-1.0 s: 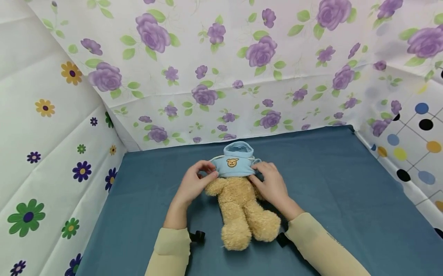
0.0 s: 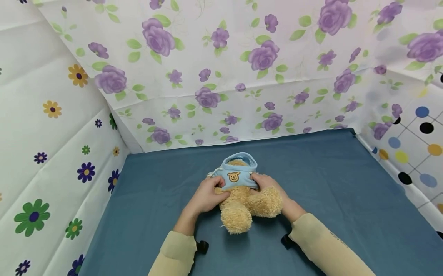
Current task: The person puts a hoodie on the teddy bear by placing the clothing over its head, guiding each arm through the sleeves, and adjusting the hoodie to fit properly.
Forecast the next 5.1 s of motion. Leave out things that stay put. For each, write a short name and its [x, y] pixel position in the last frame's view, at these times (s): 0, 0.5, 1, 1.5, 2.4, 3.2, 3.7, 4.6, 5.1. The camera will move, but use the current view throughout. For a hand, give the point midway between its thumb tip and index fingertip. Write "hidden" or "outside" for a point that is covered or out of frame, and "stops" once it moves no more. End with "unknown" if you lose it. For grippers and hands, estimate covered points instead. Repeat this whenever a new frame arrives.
right hand: [247, 186] [244, 184] [241, 191] [243, 192] [242, 188] [239, 189] [248, 191] [242, 196] [242, 192]

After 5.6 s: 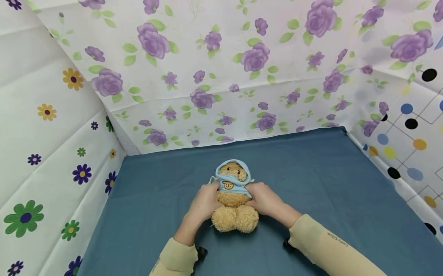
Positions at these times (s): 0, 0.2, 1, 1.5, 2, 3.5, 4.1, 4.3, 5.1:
tan teddy bear: [233, 199] [234, 200] [237, 198] [239, 197] [235, 197] [250, 194] [241, 199] [239, 202] [239, 209]
light blue hoodie: [233, 182] [235, 184] [232, 175] [233, 175] [233, 174] [242, 160] [235, 163] [235, 167] [234, 173]
left hand: [218, 198] [218, 197] [214, 185] [217, 200] [215, 192] [210, 176] [222, 171] [223, 176] [230, 175]
right hand: [244, 200] [244, 201] [250, 175] [257, 176] [257, 178] [261, 174] [242, 169] [241, 175] [233, 181]

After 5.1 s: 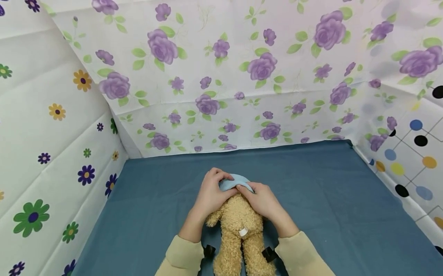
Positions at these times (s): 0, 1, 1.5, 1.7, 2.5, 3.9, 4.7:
tan teddy bear: [240, 218] [239, 220] [233, 221] [234, 220] [232, 218] [231, 203] [229, 199]
light blue hoodie: [236, 181] [234, 184] [234, 186] [234, 186] [229, 191] [230, 182] [229, 176]
left hand: [233, 183] [230, 194] [224, 191] [223, 190] [217, 211] [214, 199] [212, 198]
right hand: [235, 189] [240, 193] [232, 203] [232, 201] [237, 202] [245, 196] [239, 195]

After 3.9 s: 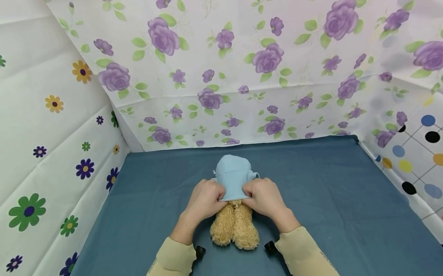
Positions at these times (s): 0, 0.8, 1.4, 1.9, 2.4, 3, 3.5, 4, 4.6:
right hand: [248, 192] [242, 192] [247, 190] [242, 201] [246, 199] [240, 194] [241, 202] [240, 203] [239, 199]

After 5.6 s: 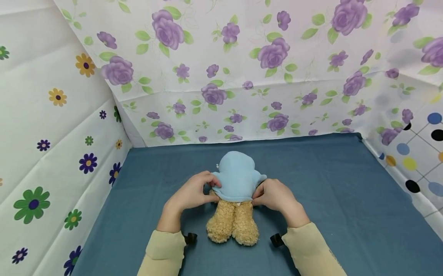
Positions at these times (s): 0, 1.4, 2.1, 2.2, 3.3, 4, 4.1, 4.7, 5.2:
tan teddy bear: [235, 199] [235, 198] [236, 203] [236, 204] [240, 209] stops
light blue hoodie: [237, 177] [233, 178] [235, 184] [235, 185] [238, 189] stops
left hand: [218, 192] [226, 163] [228, 167] [228, 167] [229, 170] [228, 167] [228, 168] stops
right hand: [249, 201] [235, 162] [233, 169] [234, 169] [235, 167] [235, 170] [235, 171] [234, 169] [232, 174]

